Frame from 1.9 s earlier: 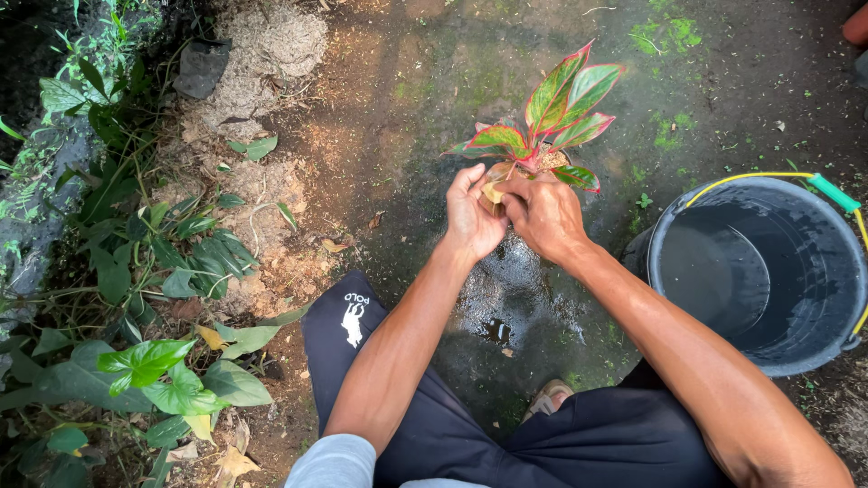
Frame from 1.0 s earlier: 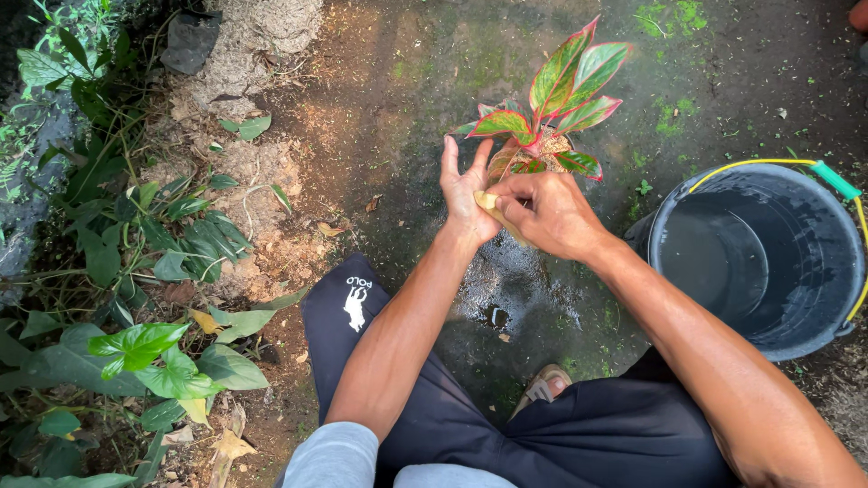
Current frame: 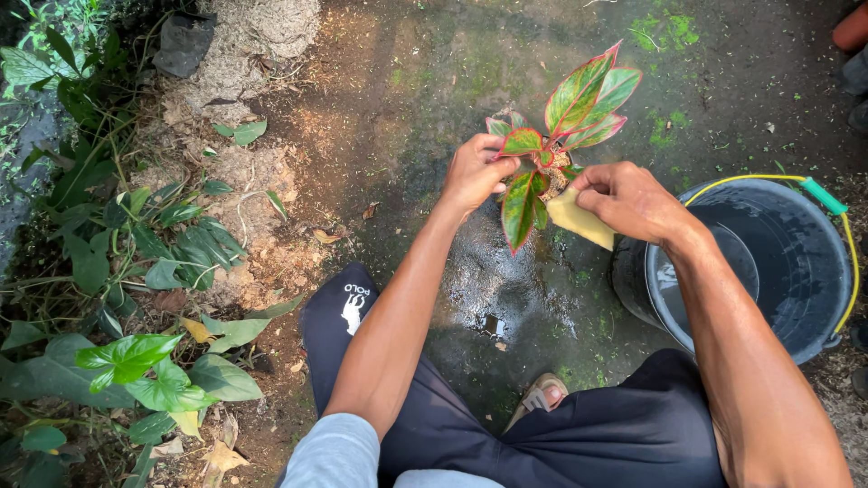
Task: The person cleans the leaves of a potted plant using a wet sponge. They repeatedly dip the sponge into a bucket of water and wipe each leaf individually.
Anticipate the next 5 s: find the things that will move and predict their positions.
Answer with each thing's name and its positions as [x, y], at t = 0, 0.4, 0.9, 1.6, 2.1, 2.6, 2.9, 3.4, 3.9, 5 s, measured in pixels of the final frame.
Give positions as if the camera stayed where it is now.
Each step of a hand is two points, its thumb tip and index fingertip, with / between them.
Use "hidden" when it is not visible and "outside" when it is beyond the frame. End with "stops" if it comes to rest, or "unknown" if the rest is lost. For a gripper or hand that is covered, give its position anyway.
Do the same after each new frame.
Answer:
yellow sponge: [578, 218] [530, 264] [528, 155] [509, 170] [532, 155] [505, 176] [506, 191] [489, 203] [551, 235] [545, 183]
left hand: [515, 161]/[508, 142] [498, 175]/[503, 156] [511, 190]/[522, 165] [513, 193]/[518, 162] [517, 199]/[525, 168] [492, 172]/[518, 156] [475, 161]/[517, 158] [457, 148]/[522, 149] [511, 194]/[509, 162] [510, 174]/[519, 175]
right hand: [585, 200]/[578, 194] [520, 246]/[499, 220] [542, 161]/[544, 136] [524, 192]/[512, 165] [542, 166]/[540, 156] [520, 199]/[510, 175] [513, 213]/[502, 182] [516, 225]/[489, 200] [574, 241]/[548, 224] [550, 176]/[554, 165]

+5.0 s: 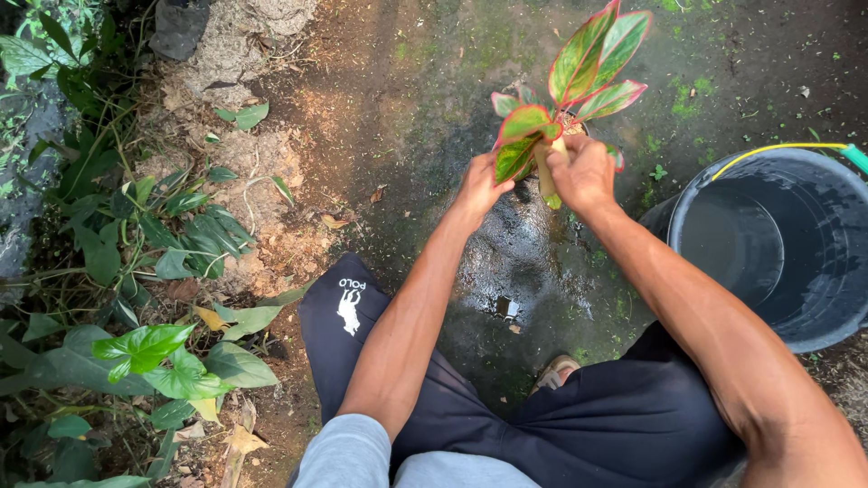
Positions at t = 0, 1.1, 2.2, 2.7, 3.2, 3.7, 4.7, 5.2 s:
yellow sponge: [548, 165] hidden [605, 174] [556, 127] [537, 143] [507, 176] [591, 169] [550, 163]
left hand: [513, 157]/[522, 157] [485, 135]/[530, 138] [514, 105]/[501, 111] [525, 179]/[540, 135] [527, 186]/[538, 138] [464, 128]/[543, 133] [535, 173]/[542, 134] [530, 135]/[545, 126]
right hand: [553, 158]/[558, 146] [523, 175]/[524, 170] [615, 163]/[611, 146] [579, 143]/[571, 116] [559, 155]/[548, 135] [530, 188]/[515, 172] [604, 152]/[601, 147] [562, 144]/[564, 135]

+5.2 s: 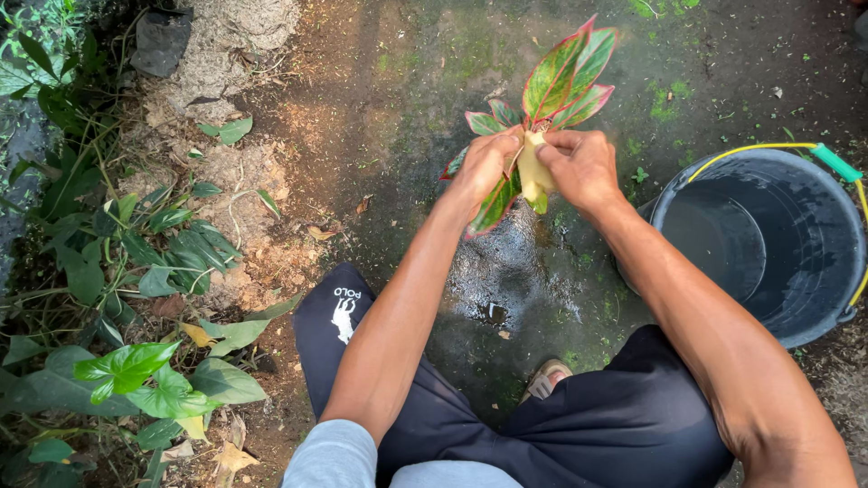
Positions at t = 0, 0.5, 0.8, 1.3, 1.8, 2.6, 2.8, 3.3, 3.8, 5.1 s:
yellow sponge: [534, 168] [538, 175] [505, 160] [556, 159] [515, 136] [496, 206] [555, 149] [667, 135] [655, 170] [553, 256]
potted plant with red-edged leaves: [540, 123] [540, 123] [540, 123] [540, 123] [540, 123] [540, 123] [540, 123] [540, 123] [536, 118] [521, 108]
left hand: [513, 141]/[529, 132] [502, 137]/[519, 130] [499, 135]/[518, 132] [495, 138]/[517, 126] [500, 136]/[522, 128] [446, 114]/[502, 120] [449, 105]/[484, 103] [464, 219]/[467, 209] [465, 160]/[463, 156] [484, 157]/[487, 165]
right hand: [545, 149]/[547, 140] [542, 156]/[544, 142] [516, 173]/[511, 156] [562, 146]/[566, 134] [524, 148]/[526, 129] [500, 182]/[492, 171] [579, 129]/[569, 119] [692, 118]/[677, 95] [679, 143]/[656, 137] [555, 229]/[533, 239]

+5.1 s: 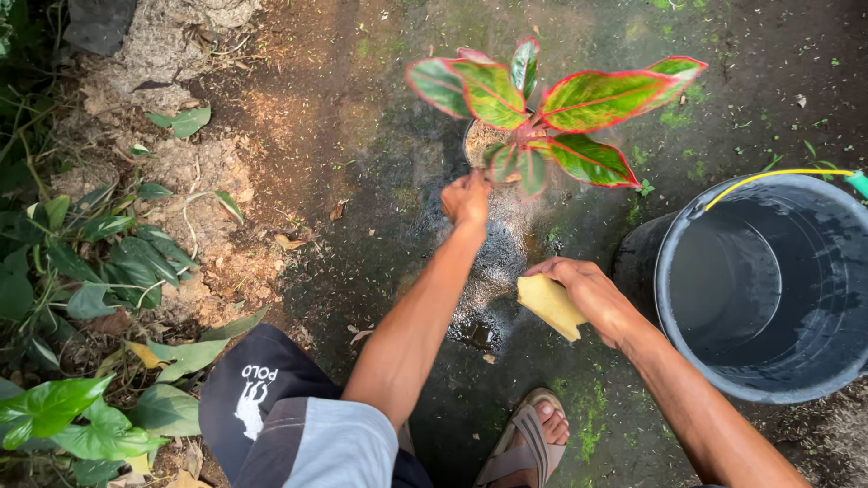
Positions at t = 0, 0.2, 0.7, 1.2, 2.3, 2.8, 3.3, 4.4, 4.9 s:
yellow sponge: [551, 304] [551, 303] [547, 302] [562, 248] [504, 151] [500, 152] [494, 158] [531, 237] [517, 180]
left hand: [479, 173]/[481, 181] [487, 179]/[494, 184] [440, 208]/[403, 168] [500, 139]/[490, 146] [499, 171]/[493, 158] [500, 173]/[495, 155] [466, 152]/[494, 161] [493, 174]/[502, 139] [490, 139]/[497, 124]
right hand: [555, 273]/[529, 281] [556, 277]/[533, 279] [551, 283]/[528, 276] [556, 245]/[544, 224] [510, 164]/[504, 140] [509, 159]/[502, 139] [513, 176]/[497, 160] [536, 230]/[526, 219] [514, 145]/[512, 144]

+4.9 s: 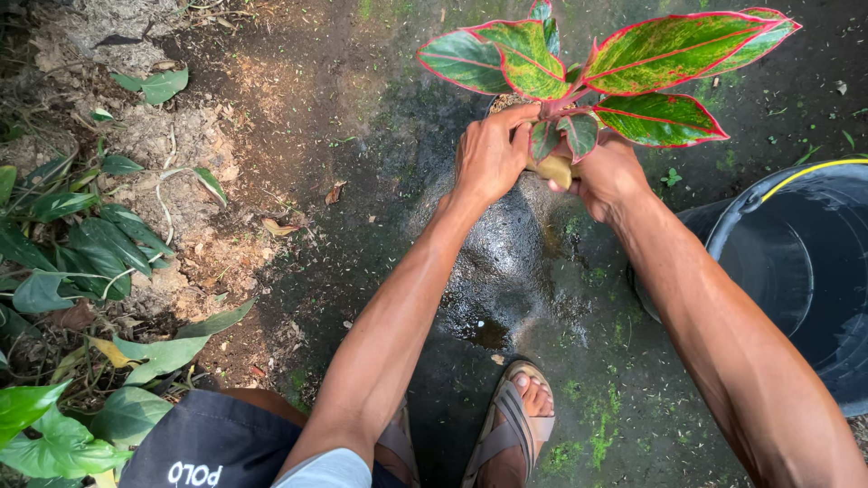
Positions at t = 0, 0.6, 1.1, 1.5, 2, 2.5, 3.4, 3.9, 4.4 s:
yellow sponge: [553, 169] [534, 153] [535, 152] [537, 163] [532, 178] [588, 194] [533, 138] [535, 137] [547, 141]
left hand: [527, 120]/[536, 104] [513, 120]/[515, 98] [516, 105]/[528, 129] [508, 86]/[528, 108] [507, 90]/[523, 100] [565, 139]/[522, 150] [546, 162]/[552, 131] [544, 157]/[549, 135] [521, 140]/[549, 138]
right hand: [554, 129]/[551, 128] [530, 129]/[533, 119] [536, 144]/[536, 134] [536, 153]/[537, 139] [526, 175]/[524, 164] [600, 198]/[587, 168] [564, 168]/[537, 139] [571, 161]/[551, 142] [581, 172]/[549, 148]

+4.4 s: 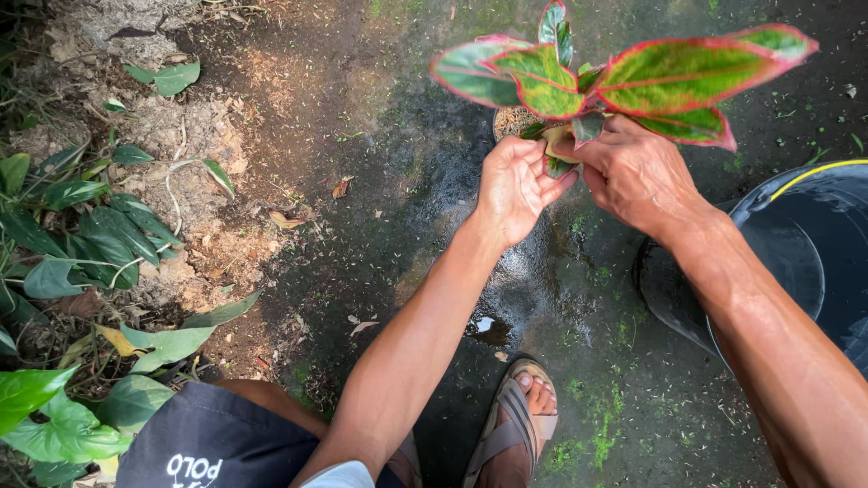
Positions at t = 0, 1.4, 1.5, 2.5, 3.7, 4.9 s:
yellow sponge: [559, 141] [589, 203] [601, 192] [573, 172] [587, 172] [662, 170]
left hand: [532, 140]/[560, 138] [559, 155]/[562, 115] [576, 171]/[560, 120] [523, 134]/[564, 120] [563, 175]/[566, 157] [588, 133]/[596, 128]
right hand: [592, 172]/[561, 148] [606, 214]/[590, 186] [609, 190]/[606, 169] [567, 185]/[571, 146] [605, 194]/[594, 152] [665, 187]/[667, 144]

